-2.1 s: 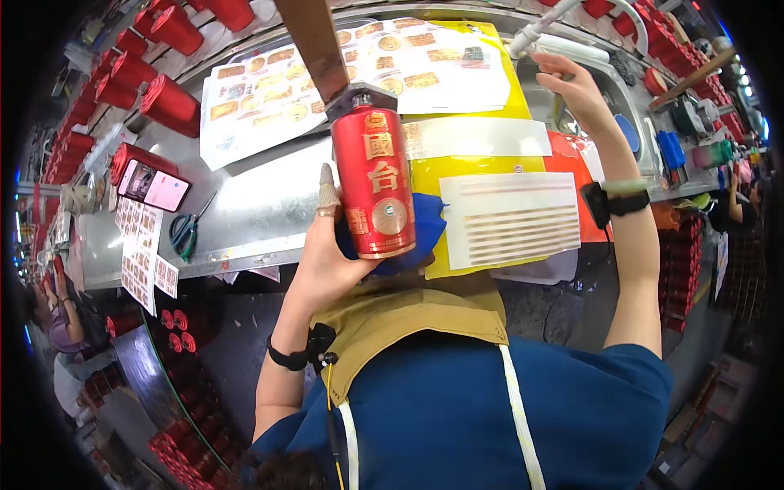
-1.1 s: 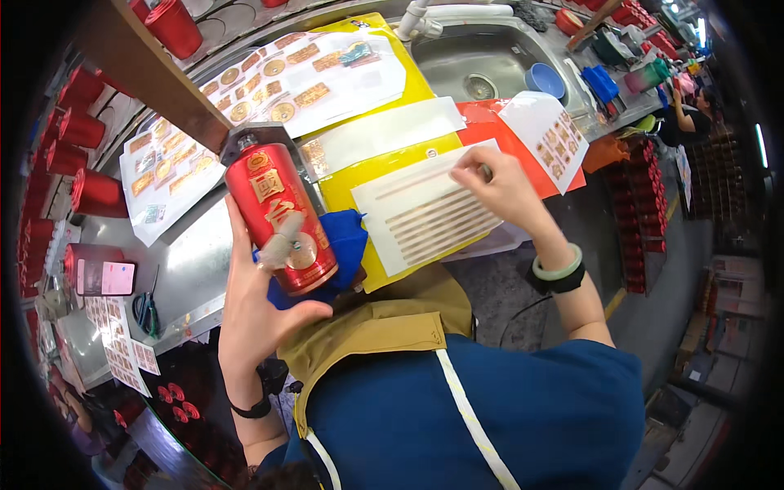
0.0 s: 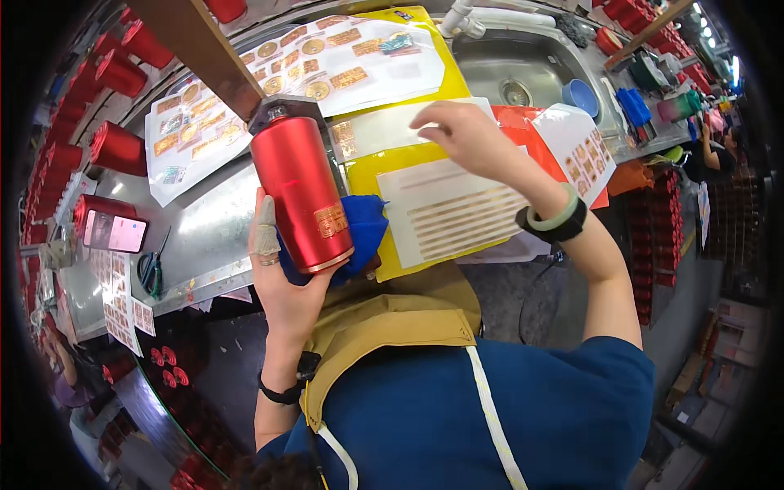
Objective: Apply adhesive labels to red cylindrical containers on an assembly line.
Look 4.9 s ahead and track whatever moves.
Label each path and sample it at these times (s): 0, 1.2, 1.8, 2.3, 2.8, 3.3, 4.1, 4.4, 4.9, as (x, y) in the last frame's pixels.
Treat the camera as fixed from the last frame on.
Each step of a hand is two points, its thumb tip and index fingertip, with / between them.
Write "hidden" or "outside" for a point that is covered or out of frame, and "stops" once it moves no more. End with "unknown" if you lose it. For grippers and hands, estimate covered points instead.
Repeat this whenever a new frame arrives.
red bottle: (301, 191) (292, 195) (283, 196) (272, 204) (271, 198) (263, 199) (269, 198) (271, 198) (265, 195)
dark scraper card: hidden hidden hidden (336, 136) (348, 139) (343, 140) (344, 139) (360, 164) (338, 242)
square gold character decal: (344, 138) (481, 81) (384, 101) (287, 165) (288, 169) (282, 171) stops
left hand: (340, 252)/(269, 194) (336, 259)/(268, 208) (351, 260)/(269, 196) (310, 189)/(290, 160) (312, 191)/(284, 155) (308, 191)/(279, 156) (268, 185)/(273, 161) (289, 191)/(268, 159) (289, 191)/(266, 158)
right hand: (425, 133)/(418, 127) (476, 84)/(491, 81) (407, 89)/(406, 83) (300, 149)/(305, 133) (292, 158)/(326, 133) (289, 153)/(319, 137) (288, 150)/(317, 139) (361, 129)/(349, 121) (330, 223)/(322, 203)

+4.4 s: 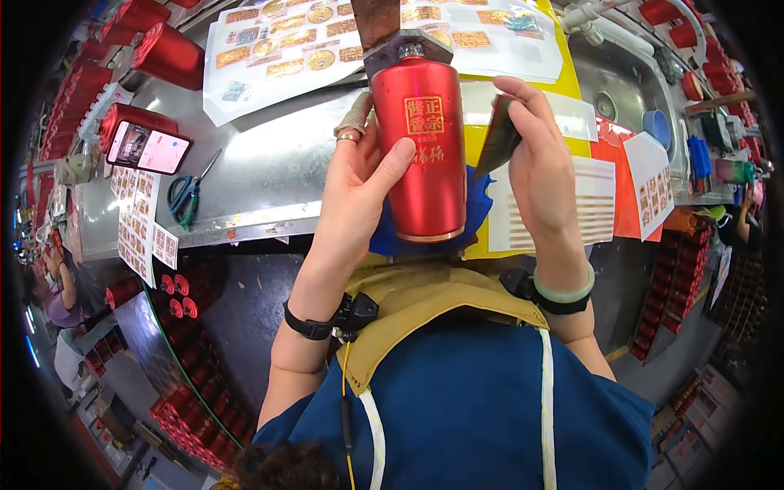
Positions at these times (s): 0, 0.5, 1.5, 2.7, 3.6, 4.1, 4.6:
red bottle: (420, 149) (416, 143) (415, 149) (419, 158) (419, 158) (419, 158) (416, 166)
dark scraper card: (497, 137) (456, 214) (454, 213) (422, 136) (379, 143) (418, 142) (511, 202)
square gold character decal: (424, 119) (424, 119) (424, 119) (424, 119) (424, 119) (424, 119) (439, 115)
left hand: (411, 142)/(377, 97) (414, 142)/(375, 94) (408, 139)/(368, 99) (328, 130)/(339, 106) (278, 137)/(320, 110) (297, 128)/(337, 106) (425, 64)/(412, 57)
right hand: (513, 103)/(493, 88) (451, 191)/(447, 166) (448, 191)/(443, 165) (447, 169)/(423, 161) (417, 128)/(386, 116) (457, 131)/(429, 123) (454, 243)/(507, 111)

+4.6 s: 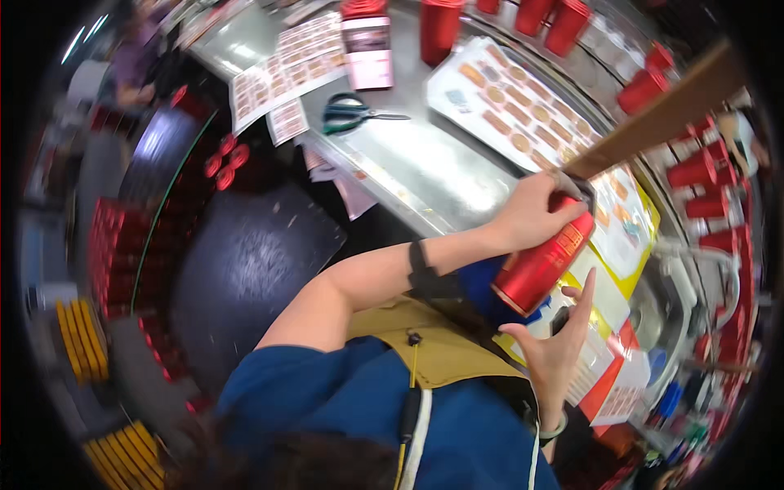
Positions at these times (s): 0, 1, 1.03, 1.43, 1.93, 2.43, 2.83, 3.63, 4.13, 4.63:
red bottle: (544, 257) (242, 252) (237, 251) (201, 207) (199, 193) stops
red bottle: (439, 29) (439, 29) (439, 29) (439, 29) (439, 29) (439, 29) (439, 29) (420, 17) (462, 10) (519, 250)
dark scraper card: (560, 321) (449, 267) (449, 264) (450, 273) (444, 276) (441, 276) (423, 271) (520, 322) (547, 305) (527, 328)
left hand: (579, 207)/(573, 196) (229, 249)/(230, 244) (223, 250)/(224, 245) (202, 213)/(202, 205) (200, 196)/(197, 191) (222, 185)/(222, 178) (213, 184)/(208, 173) (455, 18)/outside (473, 16)/outside (544, 211)/(543, 198)
right hand: (506, 321)/(596, 269) (472, 230)/(441, 238) (475, 227)/(444, 239) (474, 230)/(453, 246) (470, 230)/(449, 243) (468, 232)/(446, 244) (453, 233)/(437, 249) (504, 304)/(492, 279) (529, 288)/(530, 268) (487, 316)/(569, 265)

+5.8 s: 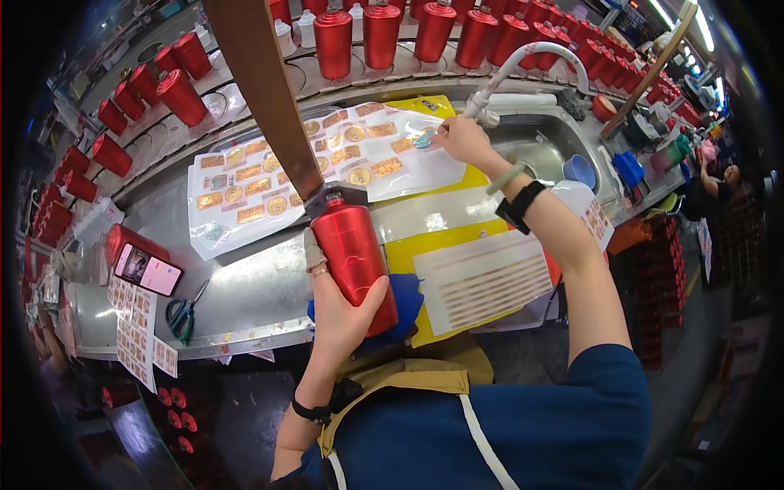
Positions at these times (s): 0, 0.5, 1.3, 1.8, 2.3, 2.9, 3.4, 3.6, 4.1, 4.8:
dark scraper card: hidden hidden hidden hidden hidden (474, 241) (470, 262) (461, 245) (435, 276) (428, 276)
long decal with round gold emblem: (418, 141) (418, 143) (436, 132) (491, 163) (503, 147) (406, 249) (376, 277) (372, 273) (369, 295) (370, 294)
right hand: (430, 142)/(442, 138) (429, 136)/(440, 134) (460, 115)/(463, 123) (509, 169)/(515, 163) (504, 130)/(509, 140) (430, 235)/(425, 214) (421, 258)/(417, 241) (416, 266)/(415, 248) (402, 288)/(403, 285) (399, 285)/(397, 282)

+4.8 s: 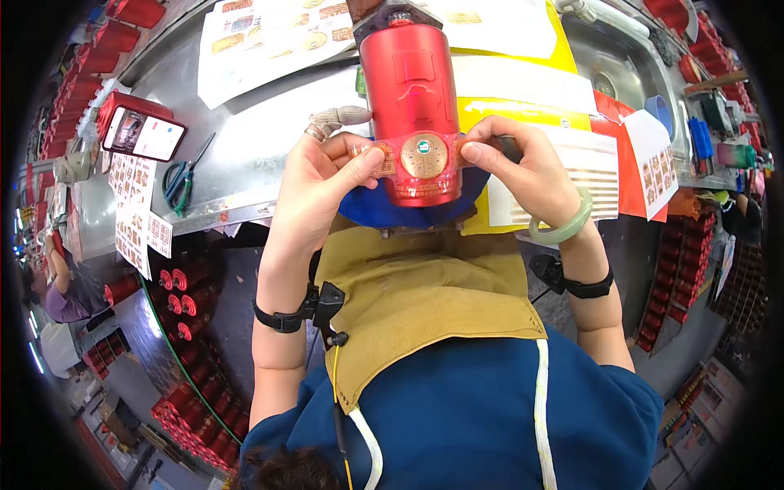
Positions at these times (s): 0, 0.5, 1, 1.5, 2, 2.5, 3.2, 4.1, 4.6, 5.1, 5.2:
dark scraper card: (506, 149) (503, 150) (503, 150) (504, 150) (504, 149) (506, 151) (473, 179) (508, 154) (502, 157) (492, 178) (489, 179)
long decal with round gold emblem: (424, 156) (424, 158) (424, 158) (424, 158) (424, 157) (424, 159) (426, 157) (403, 160) (399, 158) (405, 160) (406, 161)
left hand: (378, 153)/(365, 116) (379, 156)/(365, 119) (378, 154)/(366, 122) (379, 155)/(368, 120) (377, 153)/(365, 117) (379, 155)/(368, 120) (371, 190)/(339, 128) (423, 189)/(371, 104) (405, 181)/(367, 86) (396, 166)/(372, 95) (395, 165)/(369, 95)

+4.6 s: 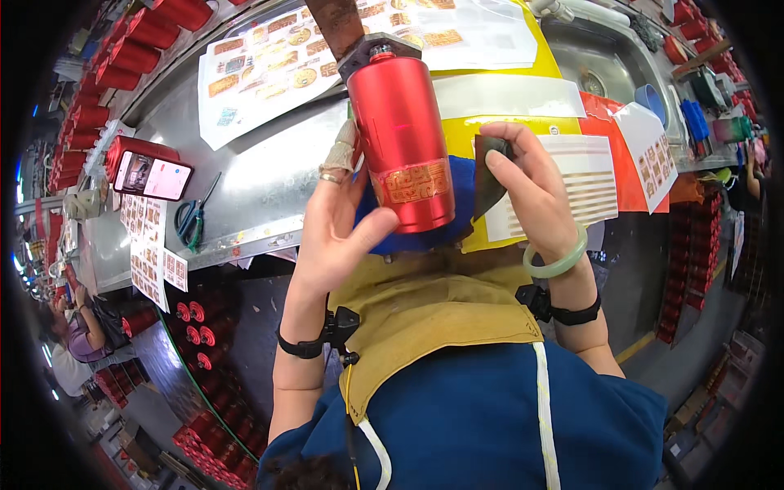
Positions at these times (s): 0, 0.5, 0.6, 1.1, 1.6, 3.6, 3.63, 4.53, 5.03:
dark scraper card: (490, 174) (485, 195) (481, 197) (489, 189) (490, 188) (496, 173) (495, 173) (435, 171) (517, 159)
long decal with round gold emblem: (392, 186) (399, 187) (400, 188) (400, 187) (400, 186) (398, 189) (398, 189) (394, 189) (439, 178)
left hand: (398, 209)/(356, 121) (390, 194)/(362, 127) (388, 193)/(359, 128) (392, 192)/(365, 146) (391, 191)/(363, 152) (394, 185)/(359, 121) (394, 184)/(359, 120) (339, 172)/(349, 132) (425, 225)/(354, 135)
right hand: (489, 158)/(477, 132) (476, 171)/(473, 160) (471, 172)/(470, 161) (457, 175)/(472, 165) (458, 174)/(474, 163) (467, 168)/(480, 156) (472, 165)/(484, 153) (443, 169)/(429, 158) (488, 143)/(478, 111)

